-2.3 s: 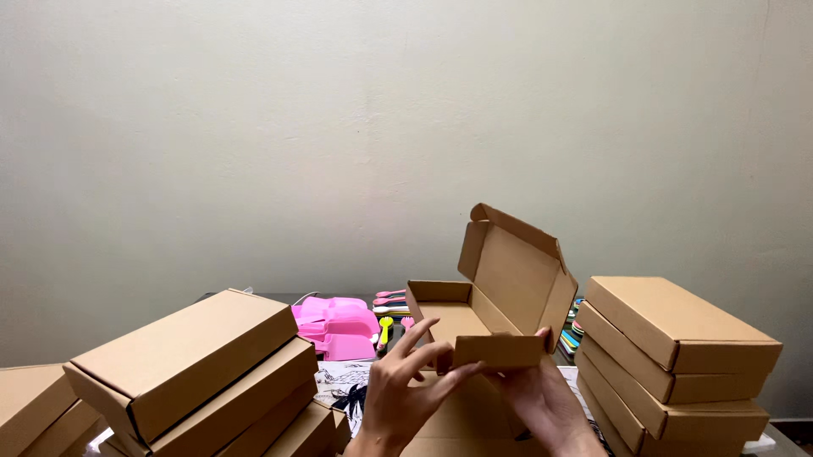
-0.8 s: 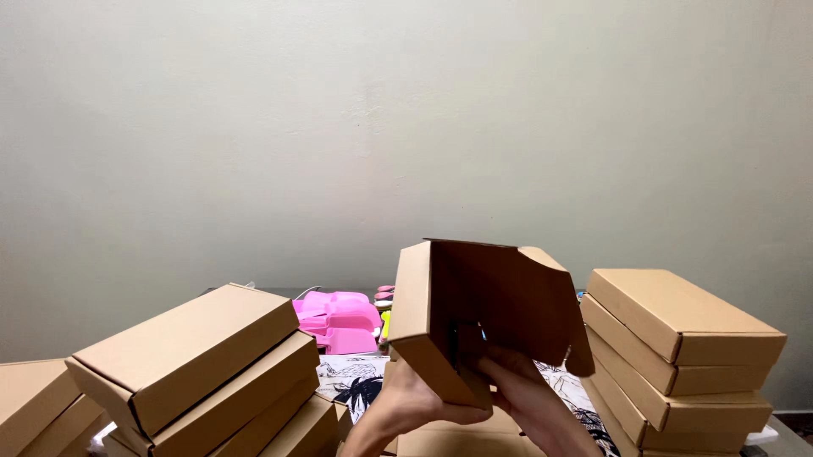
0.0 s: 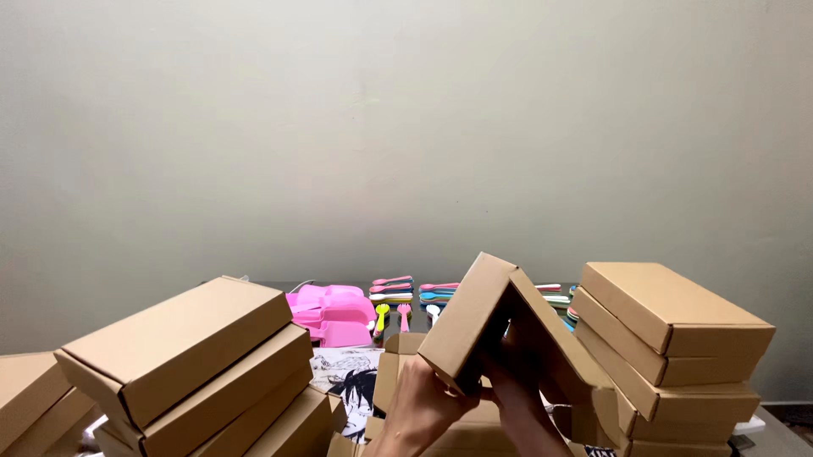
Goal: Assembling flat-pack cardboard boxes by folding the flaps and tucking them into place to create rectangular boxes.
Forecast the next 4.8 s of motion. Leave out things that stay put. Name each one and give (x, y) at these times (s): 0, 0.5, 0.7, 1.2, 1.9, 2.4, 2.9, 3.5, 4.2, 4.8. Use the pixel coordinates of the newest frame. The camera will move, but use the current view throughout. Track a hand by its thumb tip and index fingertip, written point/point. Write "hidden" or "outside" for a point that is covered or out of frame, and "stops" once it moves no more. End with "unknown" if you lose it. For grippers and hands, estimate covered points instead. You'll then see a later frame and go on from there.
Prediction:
brown cardboard mailer box: (514, 333) (518, 340) (522, 334) (509, 309) (471, 300) (463, 290) (463, 291) (459, 295) (463, 303) (465, 303)
left hand: (469, 399)/(451, 400) (474, 384)/(445, 331) (464, 383)/(438, 353) (471, 386)/(450, 355) (468, 377)/(440, 353) (465, 369)/(433, 343) (467, 372)/(430, 342) (456, 334)/(399, 306) (428, 341)/(386, 292) (433, 327)/(402, 304)
right hand: (467, 348)/(474, 340) (460, 347)/(469, 343) (470, 344)/(477, 346) (479, 350)/(483, 350) (492, 327)/(494, 339) (481, 325)/(486, 336) (481, 327)/(483, 340) (491, 325)/(489, 334) (488, 330)/(487, 340) (530, 318)/(513, 314)

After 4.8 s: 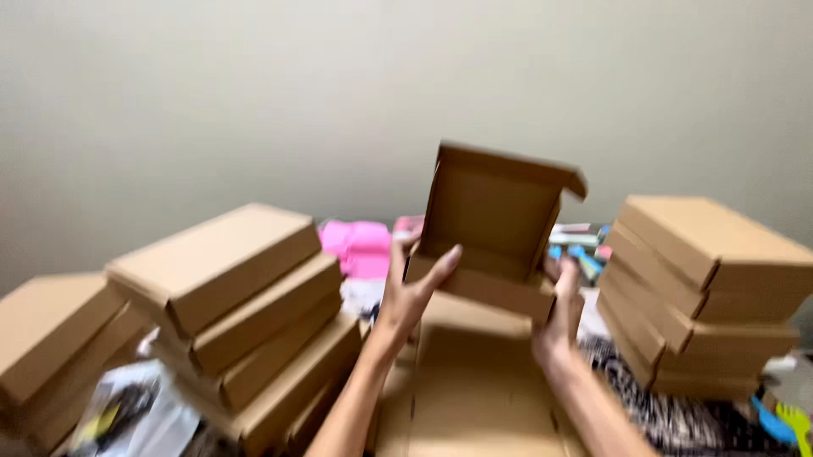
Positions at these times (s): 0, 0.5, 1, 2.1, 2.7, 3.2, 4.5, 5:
brown cardboard mailer box: (490, 235) (490, 248) (477, 286) (465, 290) (463, 295) (458, 299) (462, 306) (469, 305)
left hand: (458, 255)/(426, 234) (457, 253)/(438, 223) (448, 254)/(432, 239) (436, 252)/(403, 219) (430, 252)/(409, 236) (431, 250)/(410, 253) (403, 266)/(405, 254) (411, 254)/(415, 262)
right hand: (558, 252)/(539, 248) (560, 256)/(546, 251) (557, 270)/(545, 262) (544, 246)/(522, 241) (537, 252)/(524, 250) (532, 248)/(504, 249) (518, 272)/(506, 256) (533, 272)/(513, 256)

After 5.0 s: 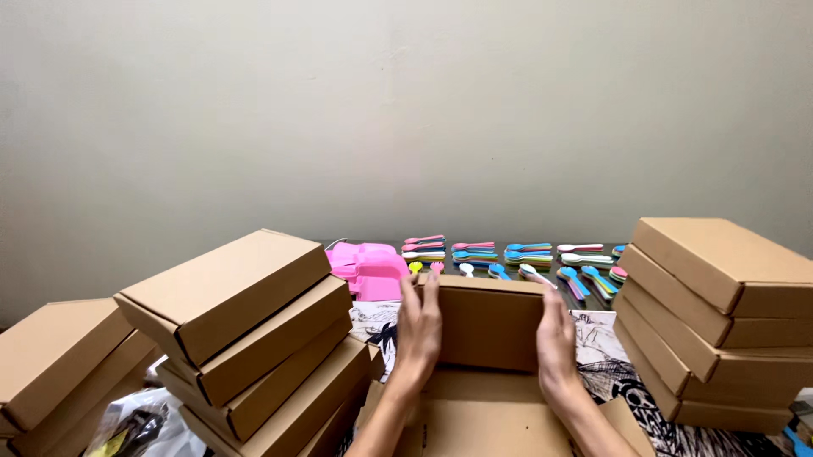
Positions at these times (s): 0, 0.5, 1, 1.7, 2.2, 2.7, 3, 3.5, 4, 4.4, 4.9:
brown cardboard mailer box: (485, 324) (496, 340) (513, 228) outside outside outside stops
stack of closed cardboard boxes: (252, 345) (252, 345) (252, 345) (252, 345) (252, 345) (252, 345) (252, 345) (252, 345) (252, 345) (252, 345) (270, 351)
left hand: (428, 274)/(431, 281) (477, 290)/(483, 308) (490, 246)/(474, 218) outside (31, 379)/outside outside/(457, 409) outside/(471, 423) unknown

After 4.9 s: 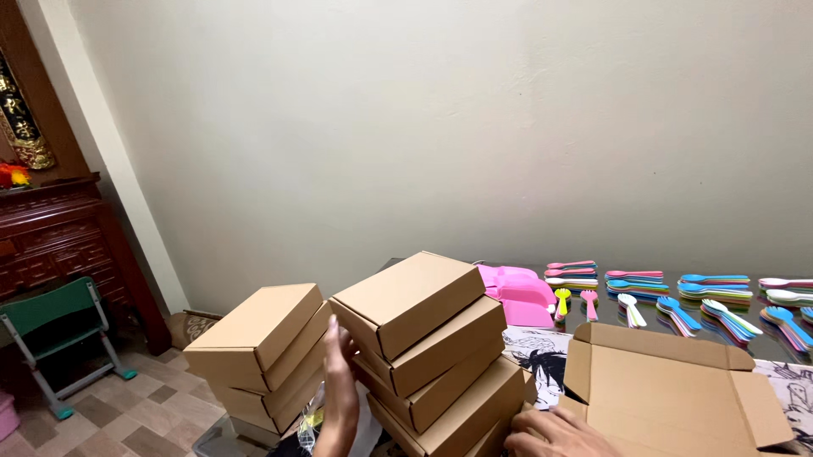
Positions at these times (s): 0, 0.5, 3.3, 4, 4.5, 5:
flat cardboard box blank: (667, 404) (667, 404) (645, 415) (686, 438) (684, 442) (670, 440)
left hand: (329, 325)/(341, 321) (339, 341)/(343, 326) outside (634, 377)/(579, 337) (600, 385)/(607, 328) (577, 372)/(596, 338)
right hand: outside/(503, 435) outside/(499, 449) (666, 343)/(667, 326) (717, 375)/(747, 373) (725, 374)/(725, 360) (760, 375)/(746, 363)

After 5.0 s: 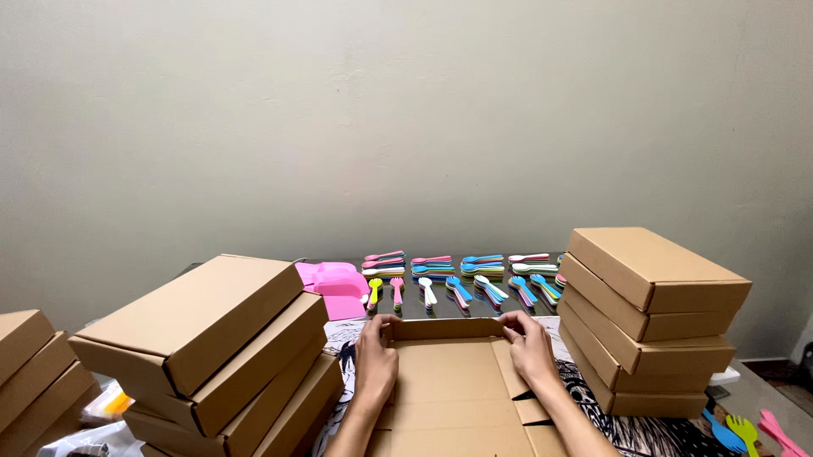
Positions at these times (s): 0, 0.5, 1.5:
left hand: (384, 355)/(400, 321) (380, 354)/(403, 325) (420, 358)/(417, 338)
right hand: (506, 329)/(498, 322) (518, 333)/(493, 320) (508, 331)/(522, 303)

